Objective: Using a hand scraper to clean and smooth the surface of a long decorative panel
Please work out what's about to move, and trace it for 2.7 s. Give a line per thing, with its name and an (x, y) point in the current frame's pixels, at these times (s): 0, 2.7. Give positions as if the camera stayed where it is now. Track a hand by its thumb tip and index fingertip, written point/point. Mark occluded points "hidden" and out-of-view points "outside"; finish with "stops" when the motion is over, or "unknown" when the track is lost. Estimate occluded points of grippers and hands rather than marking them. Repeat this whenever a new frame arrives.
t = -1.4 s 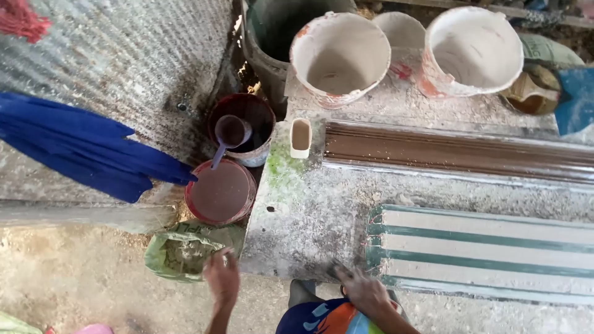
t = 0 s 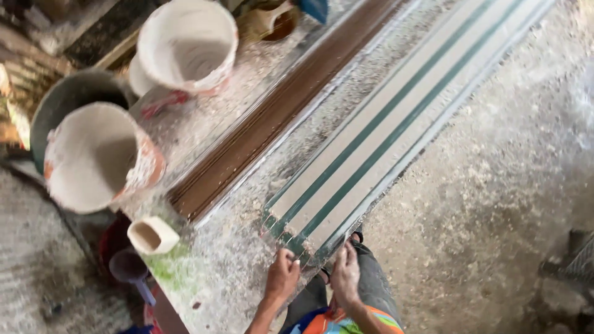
small metal hand scraper: (347, 243) outside
left hand: (296, 261)/(294, 258) (506, 22)/(485, 8)
right hand: (344, 249)/(346, 242) outside

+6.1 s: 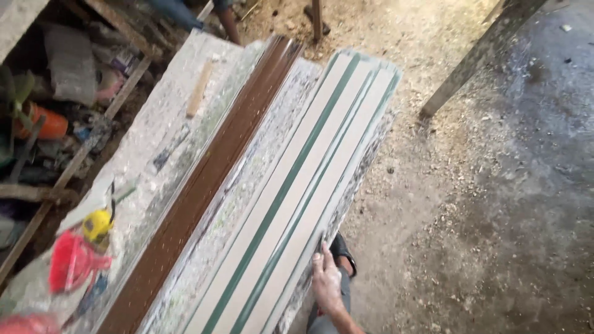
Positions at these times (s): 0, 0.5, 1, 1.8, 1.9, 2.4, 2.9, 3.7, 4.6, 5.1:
small metal hand scraper: (323, 243) (361, 168) (373, 136) (391, 86) (391, 73) (390, 72) (376, 65) (365, 60) (352, 48) (341, 46)
right hand: (318, 254)/(324, 242) (360, 175)/(360, 167) (410, 103)/(403, 96) (391, 88)/(393, 84) (392, 77)/(393, 70) (396, 73)/(391, 71) (383, 64)/(374, 61) (370, 59)/(363, 61) (362, 47)/(355, 54) (349, 40)/(356, 50)

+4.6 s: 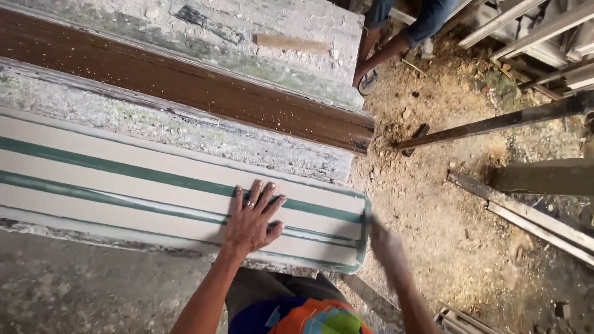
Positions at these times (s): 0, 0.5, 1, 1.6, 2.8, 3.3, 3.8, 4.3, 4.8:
small metal hand scraper: (369, 217) (373, 200) (391, 266) (356, 272) (355, 258) (358, 247) (363, 218) (367, 206) (339, 187)
left hand: (282, 224)/(284, 194) (284, 224)/(285, 194) (282, 224)/(284, 195) (283, 226)/(284, 196) (284, 226)/(285, 196) (283, 226)/(283, 196) (280, 225)/(282, 197) (223, 192)/(201, 173) (223, 193)/(200, 174)
right hand: (372, 229)/(365, 221) (380, 208)/(372, 219) (397, 262)/(385, 271) (351, 279)/(357, 274) (355, 264)/(353, 258) (357, 259)/(358, 252) (359, 229)/(361, 220) (368, 220)/(369, 209) (343, 193)/(338, 186)

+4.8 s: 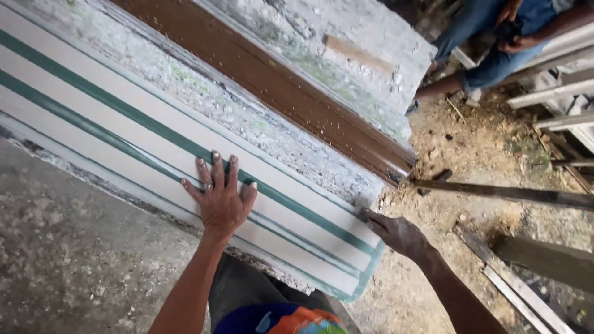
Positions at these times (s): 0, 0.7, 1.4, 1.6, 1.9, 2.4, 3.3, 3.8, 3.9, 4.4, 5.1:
small metal hand scraper: (366, 215) (345, 207) (350, 205) (297, 180) (337, 198) (318, 186) (255, 156) (234, 149) (230, 141) (196, 134) (98, 61)
left hand: (251, 185)/(235, 159) (251, 183)/(232, 158) (251, 182)/(234, 157) (251, 183)/(234, 158) (251, 182)/(236, 158) (246, 177)/(229, 154) (221, 176)/(201, 157) (96, 111)/(54, 94) (95, 110)/(51, 93) (99, 112)/(59, 95) (91, 110)/(50, 90)
right hand: (370, 224)/(364, 213) (348, 215)/(341, 197) (358, 215)/(354, 203) (298, 190)/(302, 179) (343, 211)/(347, 198) (323, 194)/(322, 178) (249, 161)/(256, 145) (229, 163)/(243, 153) (228, 151)/(240, 142) (190, 145)/(201, 131) (92, 61)/(99, 60)

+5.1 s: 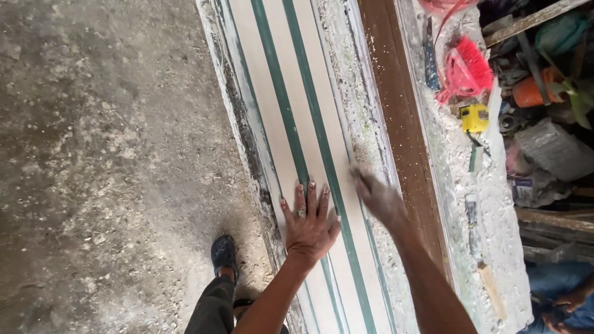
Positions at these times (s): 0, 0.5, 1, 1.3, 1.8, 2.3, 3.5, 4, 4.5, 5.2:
small metal hand scraper: (357, 175) (352, 165) (343, 133) (361, 208) (349, 150) (342, 107) outside outside outside outside
left hand: (339, 217)/(328, 184) (336, 213)/(326, 182) (335, 212)/(323, 181) (317, 148)/(303, 110) (294, 57)/(282, 23) (278, 8)/outside outside outside outside outside
right hand: (359, 178)/(354, 170) (352, 170)/(349, 160) (341, 132)/(340, 127) (361, 213)/(363, 202) (340, 154)/(348, 149) (332, 103)/(339, 104) outside (340, 9)/outside outside outside

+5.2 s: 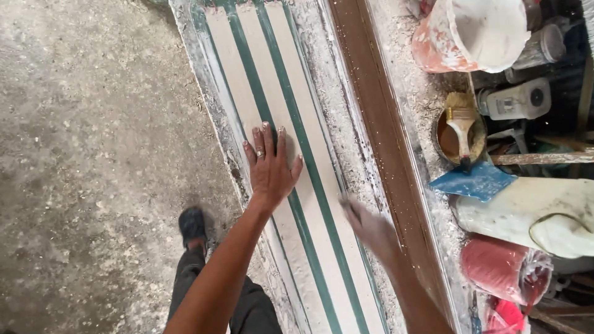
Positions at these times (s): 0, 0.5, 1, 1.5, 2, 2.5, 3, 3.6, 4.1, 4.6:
small metal hand scraper: (345, 202) (341, 191) (338, 171) (335, 156) (325, 124) (324, 124) (302, 61) outside (335, 125) (370, 273)
left hand: (299, 156)/(281, 129) (300, 154)/(282, 126) (302, 155)/(283, 125) (300, 153)/(282, 124) (300, 149)/(279, 118) (300, 149)/(279, 117) (299, 149)/(278, 117) (300, 152)/(281, 123) (300, 151)/(280, 118) (305, 156)/(284, 128)
right hand: (342, 212)/(345, 204) (337, 199)/(340, 191) (335, 170)/(343, 169) (355, 165)/(330, 147) (325, 126)/(331, 118) (342, 136)/(319, 117) (302, 63)/(306, 58) outside/(294, 3) (329, 138)/(340, 128) (373, 282)/(376, 284)

